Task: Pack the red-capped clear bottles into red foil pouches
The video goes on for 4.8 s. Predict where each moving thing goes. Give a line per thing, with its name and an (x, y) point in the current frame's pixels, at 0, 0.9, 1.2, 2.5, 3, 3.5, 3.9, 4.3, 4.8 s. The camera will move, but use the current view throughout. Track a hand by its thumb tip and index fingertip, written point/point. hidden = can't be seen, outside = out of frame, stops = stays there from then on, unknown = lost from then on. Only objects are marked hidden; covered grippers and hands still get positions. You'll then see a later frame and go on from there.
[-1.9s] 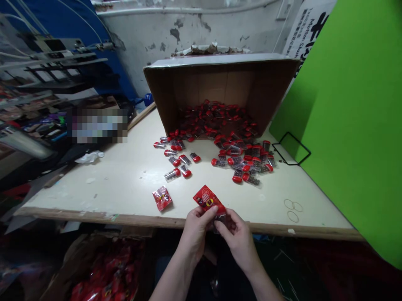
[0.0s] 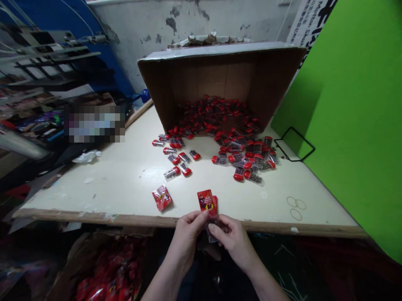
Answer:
red foil pouch: (207, 203) (199, 206) (202, 210) hidden hidden hidden hidden hidden hidden
red-capped clear bottle: hidden hidden hidden (238, 177) (233, 183) (228, 190) (223, 196) (230, 199) (225, 206)
left hand: (209, 211)/(215, 215) (202, 210)/(208, 216) (206, 212)/(211, 218) (165, 229)/(166, 227) (208, 204)/(205, 205) (207, 204)/(207, 209) (205, 203)/(207, 206) (206, 199)/(206, 201) (215, 204)/(208, 208)
right hand: (210, 224)/(210, 230) (206, 232)/(206, 228) (212, 240)/(216, 221) (232, 180)/(233, 174) unknown

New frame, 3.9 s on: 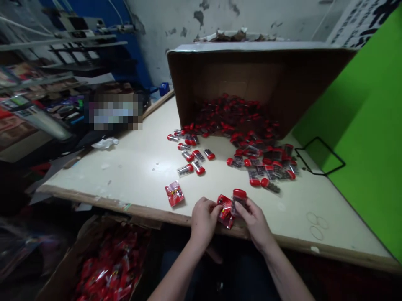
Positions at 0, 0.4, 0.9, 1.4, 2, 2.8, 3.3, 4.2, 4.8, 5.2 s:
red foil pouch: (225, 210) (222, 205) (230, 209) (226, 209) (228, 205) (234, 209) (239, 210) (226, 206) (229, 211) (232, 214)
red-capped clear bottle: (239, 201) (248, 206) (246, 213) (249, 210) (240, 229) (243, 232) (244, 238) (236, 227) (238, 227) (239, 230)
left hand: (220, 205)/(220, 209) (222, 202)/(221, 204) (233, 209)/(224, 212) (228, 204)/(228, 208) (228, 199)/(229, 203) (241, 216)/(244, 216) (242, 218)/(245, 222) (234, 216)/(234, 224) (235, 218)/(239, 223) (239, 222)/(242, 230)
right hand: (236, 202)/(233, 197) (246, 207)/(240, 199) (247, 213)/(237, 202) (246, 214)/(239, 203) (238, 230)/(233, 221) (240, 232)/(235, 229) (243, 229)/(234, 225) (238, 233)/(235, 238) (236, 229)/(233, 232) (235, 237)/(237, 230)

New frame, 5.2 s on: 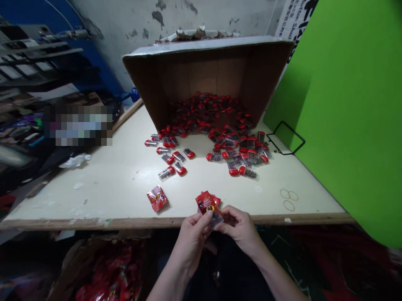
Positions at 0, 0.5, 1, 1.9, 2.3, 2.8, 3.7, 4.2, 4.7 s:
red foil pouch: (207, 207) (180, 220) hidden hidden hidden hidden hidden hidden hidden
red-capped clear bottle: (216, 219) (187, 231) hidden hidden hidden hidden hidden hidden hidden
red foil pouch: hidden (208, 205) (208, 205) (211, 205) (206, 203) (203, 204) (198, 199) (206, 199) (207, 199)
red-capped clear bottle: (247, 172) (247, 172) (248, 172) (234, 193) (234, 194) (215, 198) (217, 213) (218, 215) (220, 219)
left hand: (213, 212)/(217, 219) (182, 227)/(188, 226) unknown
right hand: (214, 227)/(216, 220) (221, 216)/(222, 212) (246, 176)/(249, 171) (230, 197)/(230, 196) (230, 198)/(229, 197) (212, 201)/(213, 202) (212, 219)/(214, 221) (211, 220)/(211, 219) (212, 219)/(216, 225)

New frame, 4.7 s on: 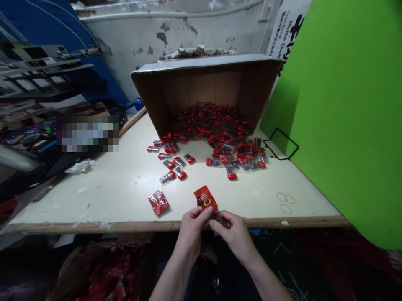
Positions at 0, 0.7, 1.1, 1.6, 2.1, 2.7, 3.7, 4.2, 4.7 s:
red foil pouch: (206, 201) (204, 202) (204, 203) (204, 204) (204, 204) (206, 206) (202, 209) (198, 212) (194, 203)
red-capped clear bottle: (217, 218) (214, 220) (213, 223) (215, 229) (215, 231) (218, 229) (212, 229) (209, 228) (205, 223)
left hand: (212, 208)/(215, 208) (212, 213)/(212, 214) (206, 209)/(210, 215) (207, 210)/(212, 217) (205, 209)/(210, 217) (204, 208)/(213, 215) (207, 218)/(209, 223) (205, 218)/(209, 226) (199, 211)/(204, 213)
right hand: (211, 220)/(215, 226) (209, 223)/(214, 230) (208, 223)/(210, 227) (212, 223)/(211, 230) (211, 225)/(210, 232) (218, 218)/(213, 228) (207, 231)/(210, 238) (203, 231)/(204, 237) (208, 228)/(208, 239)

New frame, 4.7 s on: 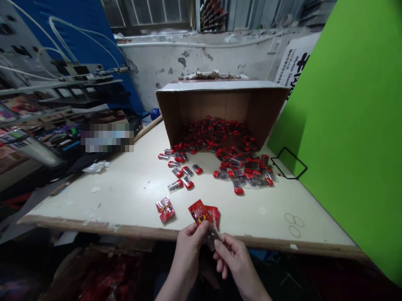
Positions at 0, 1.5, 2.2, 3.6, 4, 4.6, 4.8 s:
red foil pouch: (201, 214) (202, 219) (205, 220) (165, 240) hidden hidden hidden
red-capped clear bottle: (212, 235) (212, 240) (213, 242) (171, 252) hidden hidden hidden
red-capped clear bottle: (238, 186) (238, 186) (238, 186) (238, 186) (238, 187) (234, 204) (219, 207)
left hand: (207, 222)/(212, 225) (205, 223)/(210, 234) (208, 226)/(216, 228) (169, 246)/(171, 249) unknown
right hand: (215, 240)/(214, 253) (217, 242)/(218, 260) (217, 244)/(218, 260) (232, 223)/(234, 230) (244, 188)/(237, 184) (234, 209)/(229, 206) (219, 208)/(217, 212)

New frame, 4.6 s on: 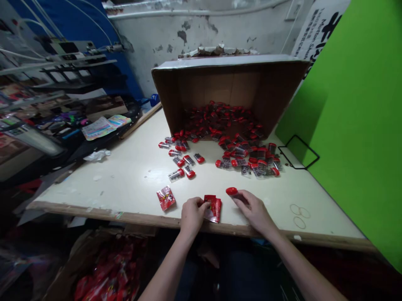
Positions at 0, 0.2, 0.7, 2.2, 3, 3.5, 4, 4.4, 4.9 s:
red-capped clear bottle: (236, 195) (221, 197) (232, 209) (228, 234) (229, 236) (224, 226) (224, 229) (221, 231) (221, 234)
left hand: (210, 202)/(207, 210) (209, 203)/(206, 212) (204, 200)/(203, 205) (221, 216)/(226, 217) (224, 218)/(226, 223) (218, 211)/(222, 218) (218, 216)/(221, 220) (216, 214)/(223, 216) (221, 219)/(226, 227)
right hand: (236, 199)/(231, 196) (221, 198)/(218, 201) (232, 212)/(228, 212) (223, 229)/(220, 235) (223, 230)/(221, 236) (221, 226)/(216, 231) (221, 231)/(218, 240) (217, 234)/(215, 245) (216, 229)/(214, 238)

